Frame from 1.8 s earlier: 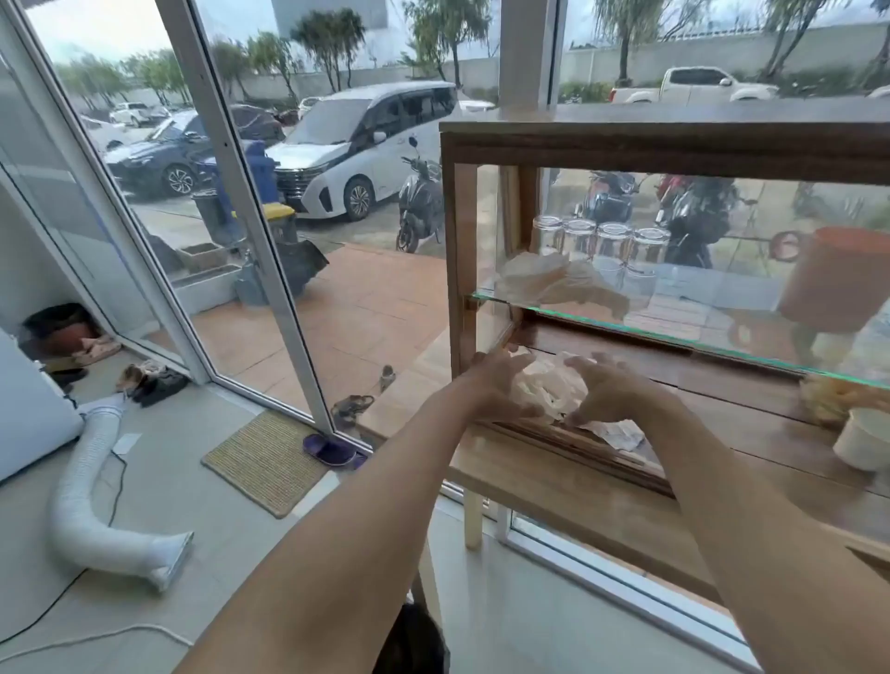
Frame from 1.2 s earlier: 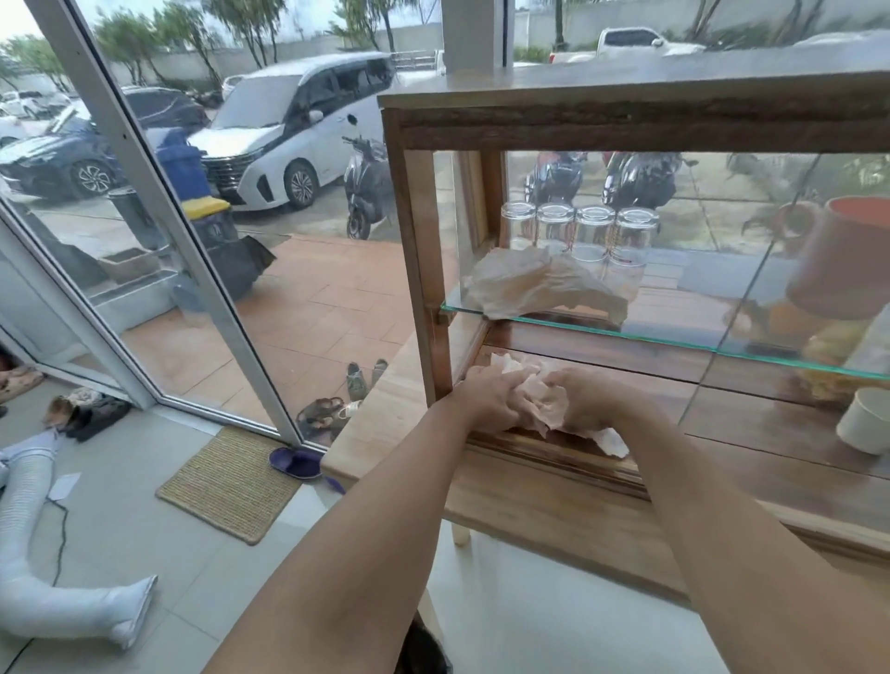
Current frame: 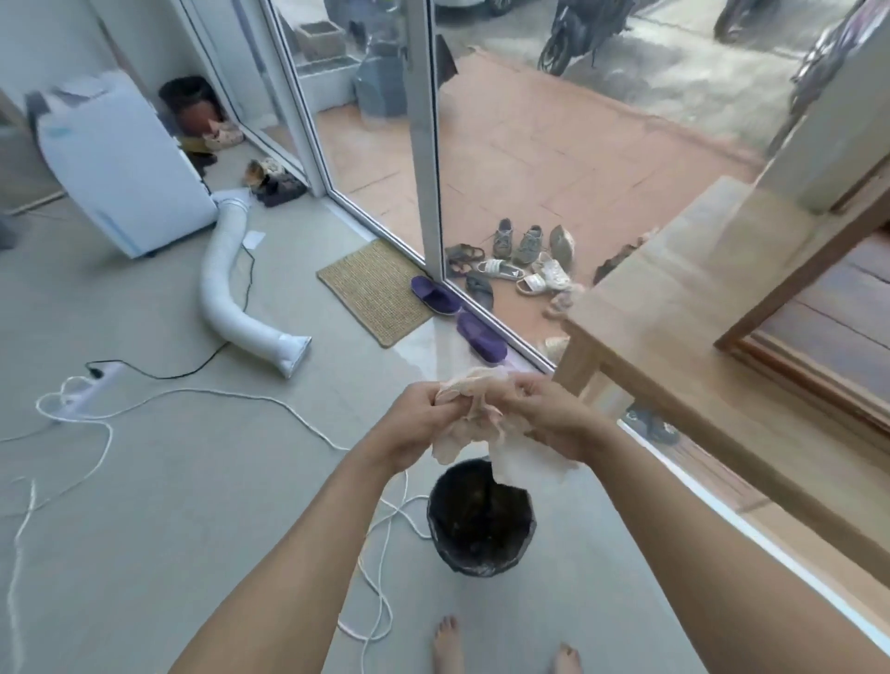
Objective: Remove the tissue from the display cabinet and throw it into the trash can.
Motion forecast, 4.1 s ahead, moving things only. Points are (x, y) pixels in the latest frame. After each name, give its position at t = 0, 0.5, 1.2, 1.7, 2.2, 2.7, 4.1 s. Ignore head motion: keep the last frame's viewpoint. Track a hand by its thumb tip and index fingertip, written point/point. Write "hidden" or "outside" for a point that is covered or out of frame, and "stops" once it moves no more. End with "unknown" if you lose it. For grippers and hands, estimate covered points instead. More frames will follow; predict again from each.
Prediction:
crumpled pale tissue: (484, 421) (474, 479) (473, 506) (472, 508) (475, 501) stops
left hand: (478, 400)/(480, 414) (459, 477)/(459, 483) (467, 504)/(463, 512) (472, 512)/(461, 504) (426, 461)/(420, 457) (504, 246)/(490, 230) outside
right hand: (484, 390)/(475, 405) (486, 490)/(476, 481) (481, 511)/(476, 500) (478, 518)/(485, 492) (464, 465)/(467, 446) (580, 257)/(582, 210) outside

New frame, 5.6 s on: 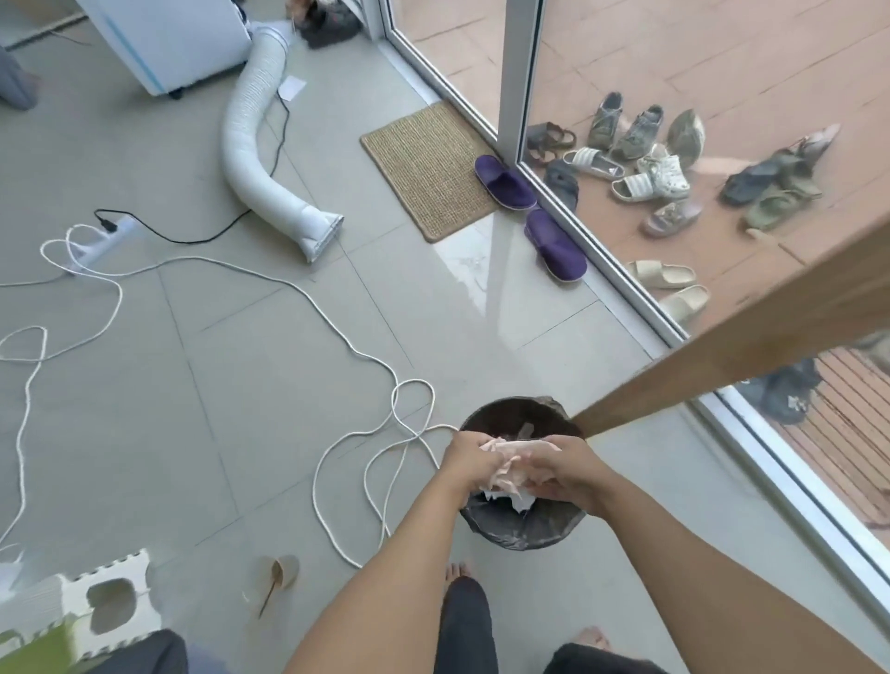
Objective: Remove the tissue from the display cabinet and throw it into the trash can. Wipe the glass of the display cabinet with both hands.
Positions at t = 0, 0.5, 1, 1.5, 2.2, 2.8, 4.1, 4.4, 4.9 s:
crumpled pale tissue: (512, 470) (513, 472) (520, 499) (520, 499) hidden hidden hidden hidden hidden
left hand: (505, 462)/(510, 465) (510, 456)/(498, 452) (500, 407)/(491, 393) unknown
right hand: (521, 461)/(517, 463) (520, 469)/(537, 441) (564, 442)/(570, 402) unknown

